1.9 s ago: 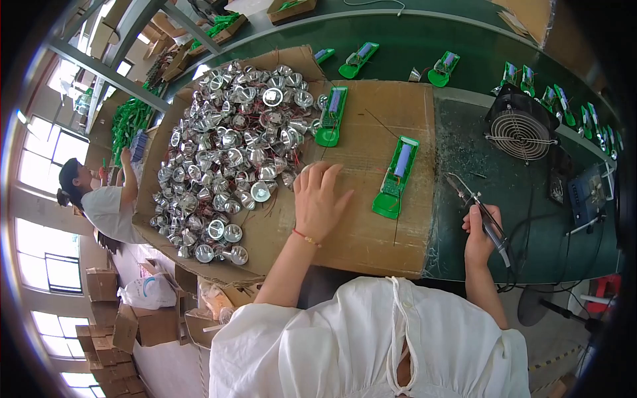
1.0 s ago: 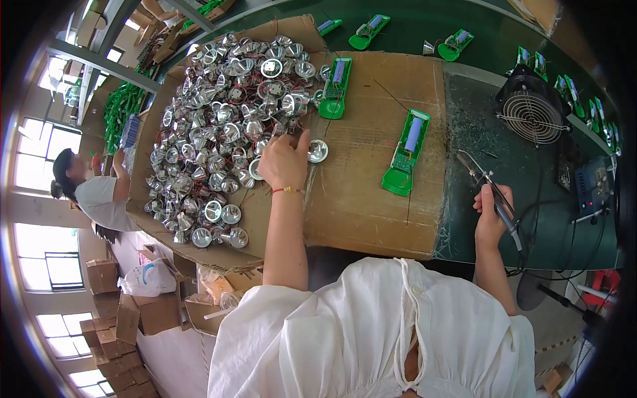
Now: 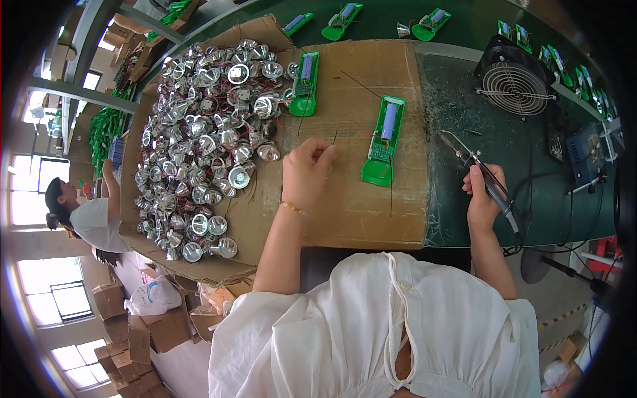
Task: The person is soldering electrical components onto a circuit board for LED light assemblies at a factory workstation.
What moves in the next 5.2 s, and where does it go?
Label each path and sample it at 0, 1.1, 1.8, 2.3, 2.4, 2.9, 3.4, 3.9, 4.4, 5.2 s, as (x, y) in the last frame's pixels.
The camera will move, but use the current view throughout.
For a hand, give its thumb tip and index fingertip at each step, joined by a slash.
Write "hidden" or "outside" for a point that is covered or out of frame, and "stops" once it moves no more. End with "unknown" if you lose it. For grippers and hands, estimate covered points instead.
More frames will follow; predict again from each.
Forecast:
soldering iron with solder feeder: (488, 180) (452, 195) (446, 189) (456, 188) (458, 187) (482, 184) (480, 186) (480, 177) (483, 175) (451, 185)
green housing with battery and circuit board: (383, 141) (383, 141) (383, 141) (383, 141) (383, 141) (405, 64) (415, 18) stops
green housing with battery and circuit board: (341, 21) (341, 21) (341, 21) (341, 21) (341, 21) (341, 21) (375, 22) (377, 122) stops
silver LED reflector with wires: hidden hidden hidden hidden hidden (405, 113) (398, 28) stops
left hand: (334, 148)/(329, 150) (371, 164)/(364, 166) (371, 166)/(365, 168) (369, 166)/(363, 169) (369, 166)/(362, 169) (388, 89)/(383, 94) (373, 49)/(361, 49) (291, 128)/(282, 112) (337, 144)/(332, 138) (366, 143)/(363, 146)
right hand: (474, 164)/(476, 165) (438, 186)/(444, 186) (431, 174)/(433, 177) (445, 177)/(449, 177) (448, 174)/(452, 175) (469, 169)/(472, 171) (462, 174)/(466, 173) (468, 164)/(469, 165) (471, 162)/(472, 164) (435, 174)/(442, 173)

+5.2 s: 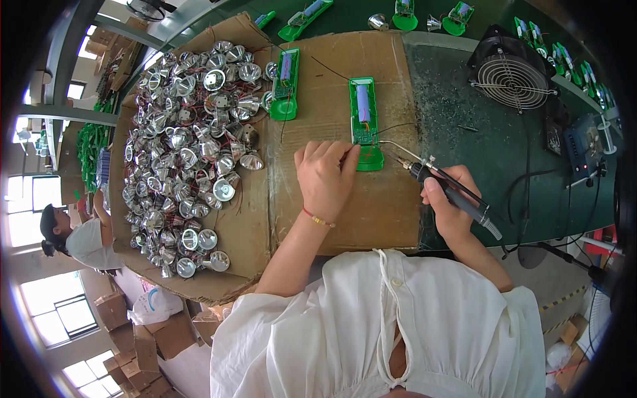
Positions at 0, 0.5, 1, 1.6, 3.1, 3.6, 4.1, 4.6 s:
soldering iron with solder feeder: (445, 189) (440, 177) (444, 179) (441, 176) (466, 171) (461, 176) (450, 187) (435, 174)
silver LED reflector with wires: hidden hidden (340, 207) (352, 190) (347, 184) (349, 183) (352, 188) (357, 188)
left hand: (353, 147)/(350, 150) (348, 144)/(343, 150) (343, 160)/(344, 168) (359, 146)/(353, 156) (358, 145)/(346, 154) (359, 143)/(349, 150) stops
right hand: (428, 178)/(435, 176) (422, 165)/(428, 165) (429, 169)/(434, 167) (420, 168)/(427, 165) (446, 154)/(450, 156) (438, 163)/(444, 163) (423, 174)/(430, 171) (417, 165)/(424, 162)

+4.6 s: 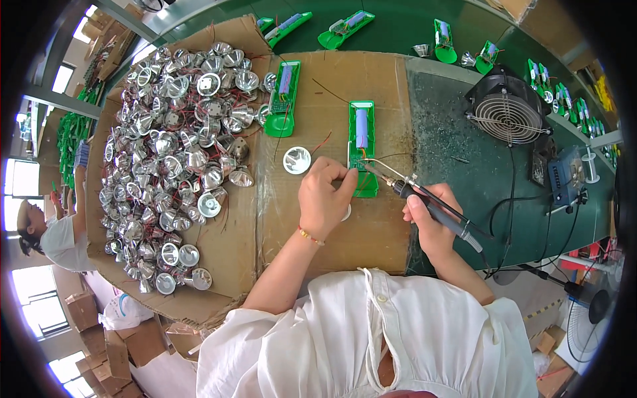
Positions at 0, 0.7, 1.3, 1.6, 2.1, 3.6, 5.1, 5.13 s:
soldering iron with solder feeder: (428, 205) (456, 205) (484, 214) (458, 226) (431, 211) (460, 213) (436, 230) (436, 229)
green housing with battery and circuit board: (345, 30) (345, 30) (345, 30) (345, 30) (345, 30) (376, 28) (373, 164) (373, 164)
silver LED reflector with wires: (345, 212) (345, 213) (352, 214) (356, 214) hidden (433, 64) stops
silver LED reflector with wires: (297, 160) (297, 160) (297, 160) (297, 160) (297, 160) hidden (349, 224) (348, 224)
left hand: (352, 171)/(347, 176) (353, 171)/(348, 178) (354, 180)/(347, 175) (354, 185)/(350, 183) (355, 174)/(348, 176) (367, 45)/(358, 30) (359, 192)/(354, 190) (359, 192)/(355, 190)
right hand: (411, 196)/(418, 192) (448, 199)/(453, 193) (485, 215)/(488, 206) (448, 225)/(456, 214) (412, 201)/(418, 199) (444, 197)/(449, 197) (419, 219)/(424, 216) (418, 218)/(424, 216)

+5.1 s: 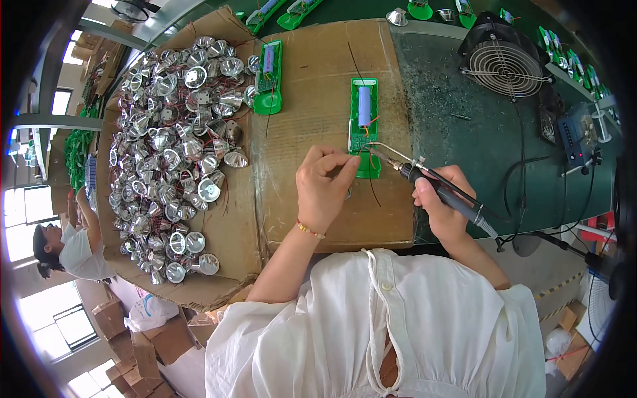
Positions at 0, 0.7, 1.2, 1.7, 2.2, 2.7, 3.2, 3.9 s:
right hand: (419, 180)/(426, 178) (428, 176)/(432, 174) (418, 167)/(423, 168) unknown

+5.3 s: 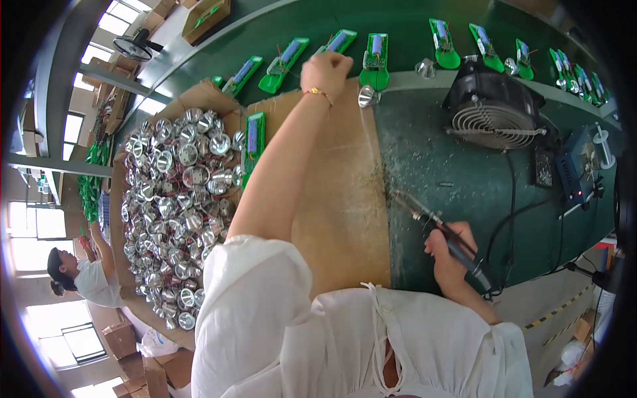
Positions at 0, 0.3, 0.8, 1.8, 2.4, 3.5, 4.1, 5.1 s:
soldering iron with solder feeder: (446, 242) (448, 244) (461, 231) (436, 266) (416, 264) (415, 263) (426, 267) (426, 266)
green housing with battery and circuit board: (333, 50) (340, 67) (351, 200) stops
left hand: (349, 59)/(343, 61) (337, 87)/(333, 56) (272, 211)/(240, 205) (321, 213)/(312, 207) (341, 227)/(338, 228) (342, 223)/(337, 226) (343, 221)/(337, 224) (333, 243)/(331, 237)
right hand: (433, 230)/(439, 228) (428, 233)/(436, 231) (447, 219)/(449, 219) (423, 256)/(430, 250) (395, 254)/(405, 251) (394, 253)/(402, 250) (407, 258)/(415, 251) (407, 255)/(414, 250)

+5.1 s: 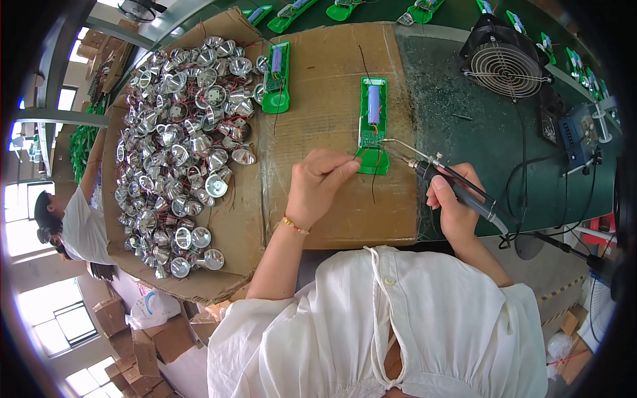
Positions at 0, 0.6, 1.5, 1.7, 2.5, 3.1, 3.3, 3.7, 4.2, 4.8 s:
soldering iron with solder feeder: (454, 189) (441, 179) (464, 180) (480, 173) (477, 174) (478, 173) (477, 173) (478, 173) (478, 174) (472, 182)
green housing with battery and circuit board: (373, 125) (373, 125) (373, 125) (373, 125) (370, 133) (372, 135) (372, 134) (371, 138) (377, 131) (377, 131)
left hand: (355, 167)/(353, 161) (363, 153)/(358, 156) (362, 153)/(355, 158) (350, 105)/(342, 105) (358, 93)/(372, 82) (356, 83)/(358, 79) (360, 86)/(366, 80) (366, 90)/(367, 86) (356, 130)/(343, 129) (365, 158)/(358, 158)
right hand: (435, 176)/(440, 174) (424, 166)/(430, 167) (446, 162)/(450, 163) (467, 157)/(469, 157) (457, 157)/(461, 156) stops

